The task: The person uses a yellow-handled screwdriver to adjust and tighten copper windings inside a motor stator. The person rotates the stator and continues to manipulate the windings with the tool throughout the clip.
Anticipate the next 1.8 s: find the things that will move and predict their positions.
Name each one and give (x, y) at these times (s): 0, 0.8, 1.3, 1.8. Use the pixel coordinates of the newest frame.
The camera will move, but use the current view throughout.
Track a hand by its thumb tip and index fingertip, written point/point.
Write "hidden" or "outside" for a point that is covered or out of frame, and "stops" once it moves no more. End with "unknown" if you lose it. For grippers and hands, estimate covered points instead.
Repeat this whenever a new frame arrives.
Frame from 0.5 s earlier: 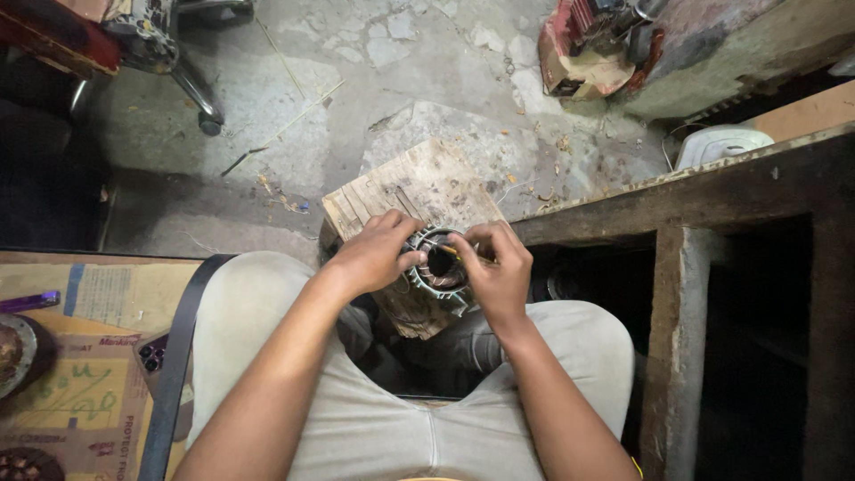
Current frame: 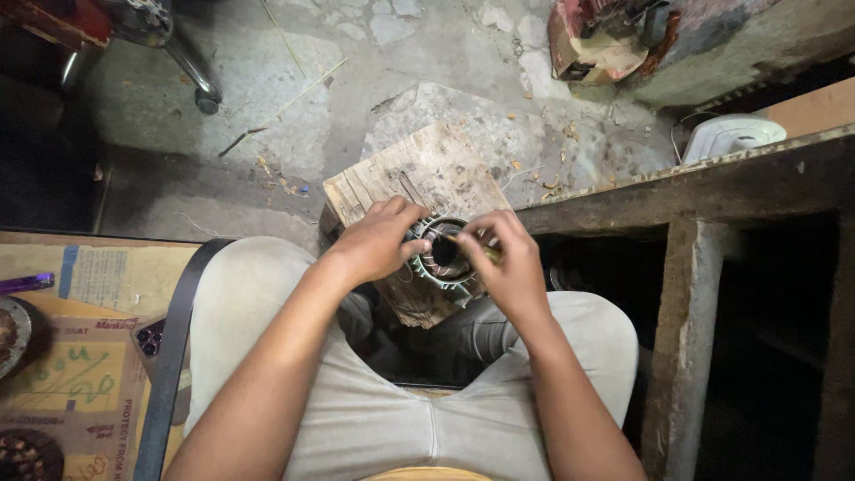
left hand: (428, 249)/(426, 214) (429, 228)/(429, 208) (434, 228)/(433, 214) (434, 235)/(439, 223)
right hand: (460, 237)/(471, 232) (469, 257)/(472, 249) (475, 254)/(486, 242) (464, 251)/(471, 245)

